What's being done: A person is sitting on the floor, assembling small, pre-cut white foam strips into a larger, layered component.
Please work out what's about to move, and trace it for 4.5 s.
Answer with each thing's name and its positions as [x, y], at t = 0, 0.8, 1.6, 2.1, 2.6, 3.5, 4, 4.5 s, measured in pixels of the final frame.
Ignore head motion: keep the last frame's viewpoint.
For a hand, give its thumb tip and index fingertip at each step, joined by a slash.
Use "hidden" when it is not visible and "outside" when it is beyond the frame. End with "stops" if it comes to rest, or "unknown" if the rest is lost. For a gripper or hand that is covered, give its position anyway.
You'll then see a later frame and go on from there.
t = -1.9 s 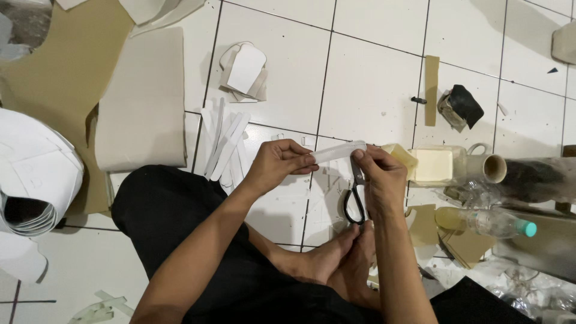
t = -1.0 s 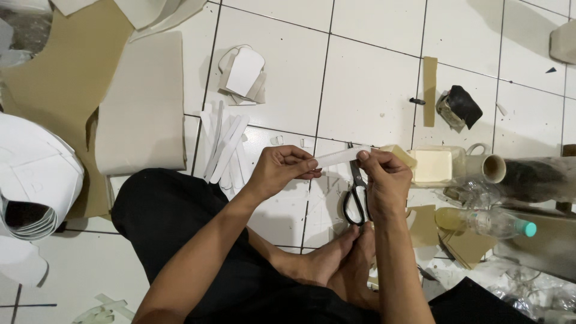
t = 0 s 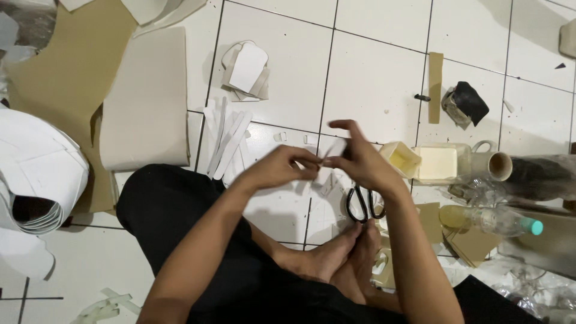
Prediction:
white strip with buckle: [324, 160] [307, 141] [327, 108] stops
white foam strip: hidden hidden hidden hidden hidden [180, 96] [267, 162] [328, 190]
white foam strip: hidden hidden hidden hidden hidden [215, 175] [223, 166] [223, 166]
small metal buckle: hidden hidden hidden hidden hidden hidden [332, 153] [347, 181]
left hand: [320, 175]/[321, 161] [305, 135]/[298, 141] [241, 112]/[242, 111] [244, 123]/[236, 118] [238, 124]/[231, 121] [181, 93]/[189, 87] [275, 141]/[285, 147] [334, 191]/[335, 192]
right hand: [327, 165]/[332, 129] [319, 151]/[319, 146] [338, 114]/[346, 105] [307, 147]/[311, 139] [333, 163]/[335, 158] [243, 182]/[242, 183] [326, 158]/[329, 138] [355, 178]/[355, 163]

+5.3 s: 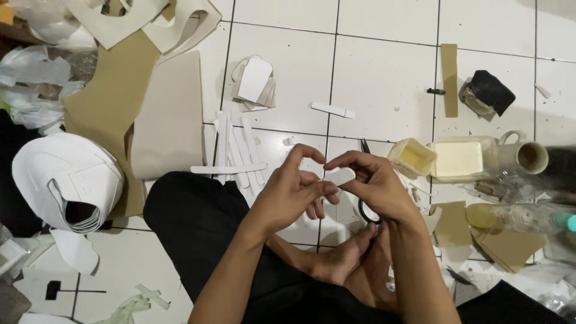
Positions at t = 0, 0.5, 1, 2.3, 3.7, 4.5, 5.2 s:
white foam strip: [333, 179] [331, 169] [327, 181] [336, 157] [304, 156] [311, 148] [324, 157]
small metal buckle: [325, 173] [327, 173] [326, 178] [309, 157] hidden [320, 178] [351, 166]
left hand: [339, 185]/[324, 164] [335, 176]/[331, 175] [319, 174]/[336, 178] [315, 174]/[310, 149] [308, 177]/[317, 170] [323, 184]/[274, 148] [302, 174]/[308, 179]
right hand: [333, 185]/[331, 166] [337, 163]/[343, 164] [361, 146]/[362, 142] [345, 154]/[348, 155] [320, 179]/[316, 163] [324, 167]/[328, 165] [355, 162]/[351, 155]

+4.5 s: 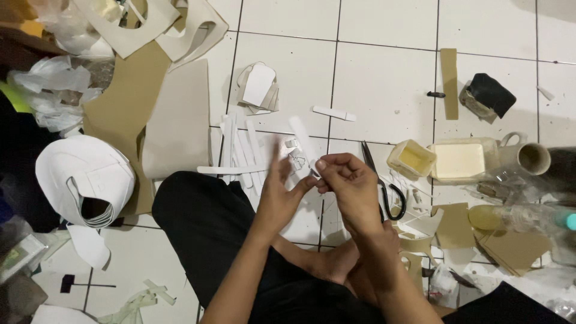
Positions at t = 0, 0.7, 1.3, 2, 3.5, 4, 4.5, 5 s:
white foam strip: [306, 146] [320, 155] [329, 133] [313, 133] [319, 148] [346, 151] [341, 143] [335, 147]
small metal buckle: [315, 174] [346, 163] [352, 148] [327, 156] [333, 146] [319, 135] [318, 138] [311, 140]
left hand: [317, 179]/[272, 147] [298, 171]/[305, 176] [308, 128]/[290, 97] [299, 127]/[305, 124] [327, 154]/[326, 142] [311, 144]/[310, 127] [311, 145]/[310, 129] [306, 141]/[307, 138]
right hand: [318, 163]/[323, 162] [350, 160]/[347, 153] [354, 144]/[357, 141] [331, 153]/[329, 152] [330, 150]/[335, 149] [361, 141]/[360, 134] [366, 136]/[368, 117] [343, 151]/[342, 141]

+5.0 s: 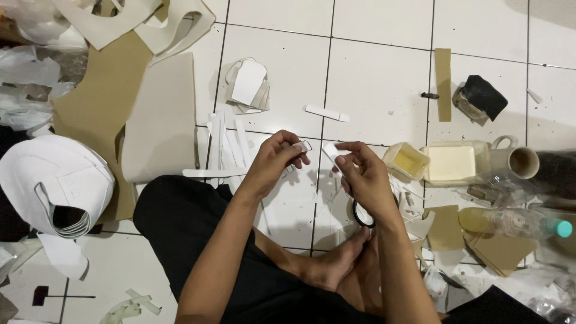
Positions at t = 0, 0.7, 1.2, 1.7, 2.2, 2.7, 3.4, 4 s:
white foam strip: [331, 153] [328, 154] [321, 159] [310, 165] [323, 160] [321, 173] [307, 179] [302, 159]
small metal buckle: [306, 146] hidden hidden hidden [310, 161] [313, 169] hidden hidden
left hand: [301, 146]/[302, 143] [336, 171]/[323, 161] [321, 159]/[324, 165] [303, 158]/[301, 158] [304, 162]/[307, 152] [310, 168]/[312, 169] [316, 183]/[317, 177] [314, 159]/[312, 154]
right hand: [339, 157]/[338, 147] [327, 163]/[330, 144] [322, 159]/[323, 150] [369, 151]/[366, 132] [339, 161]/[330, 160] [329, 180]/[326, 175] [320, 188]/[315, 167] [315, 166]/[314, 150]

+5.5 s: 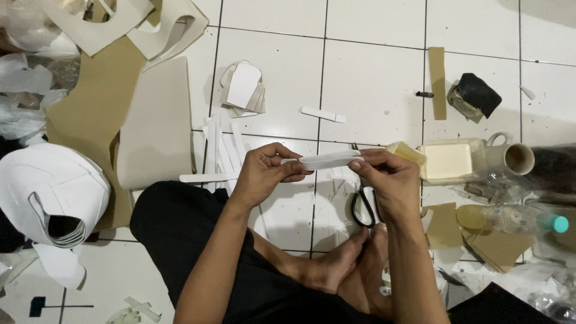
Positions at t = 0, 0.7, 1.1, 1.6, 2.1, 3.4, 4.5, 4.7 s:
white foam strip: [326, 160] [331, 160] [329, 162] [321, 165] [311, 165] [337, 104] stops
white foam strip: hidden hidden hidden hidden hidden [264, 212] [275, 207] [278, 214]
white foam strip: [217, 177] [217, 177] [217, 177] [217, 177] [217, 177] [217, 177] [252, 192] [257, 202]
left hand: [303, 166]/[300, 159] [312, 162]/[309, 158] [311, 163]/[308, 160] [307, 164]/[303, 161] [292, 161]/[295, 159] [240, 176]/[245, 171] [254, 165]/[246, 167] [276, 200]/[253, 187]
right hand: [351, 163]/[359, 158] [357, 159]/[370, 160] [358, 158]/[380, 146] [338, 163]/[343, 152] [333, 167]/[333, 159] [407, 92]/[414, 82] [280, 227]/[283, 220] [287, 221]/[286, 221]

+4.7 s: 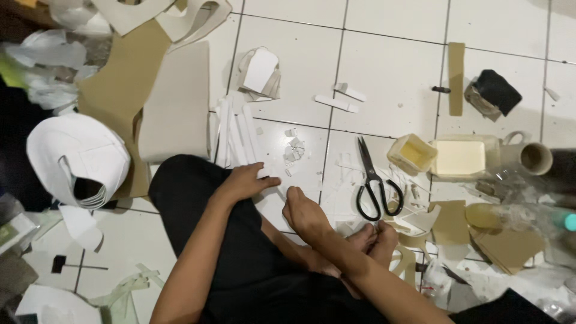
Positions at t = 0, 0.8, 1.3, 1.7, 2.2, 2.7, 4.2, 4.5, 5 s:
white foam strip: [283, 193] [315, 159] [345, 159] [349, 138] [343, 133] [317, 150] [295, 156] [304, 159] [310, 163]
white foam strip: [263, 174] [221, 145] stops
small metal buckle: hidden hidden [296, 150] [298, 148] [294, 149] [295, 148] [300, 156] [297, 153] [286, 159]
left hand: [282, 180]/[262, 168] [256, 149]/[256, 149] [294, 162]/[294, 152] [291, 137]/[297, 135] [289, 151]/[293, 149] [291, 150]/[294, 146] [299, 156]/[296, 152] [292, 155]/[293, 153] [289, 157]/[291, 150]
right hand: [292, 202]/[291, 203] [302, 164]/[310, 157] [344, 142]/[325, 148] [373, 124]/[349, 130] [343, 144]/[332, 124] [317, 154]/[320, 147] [304, 162]/[305, 157] [309, 168]/[304, 156] [310, 174]/[308, 162]

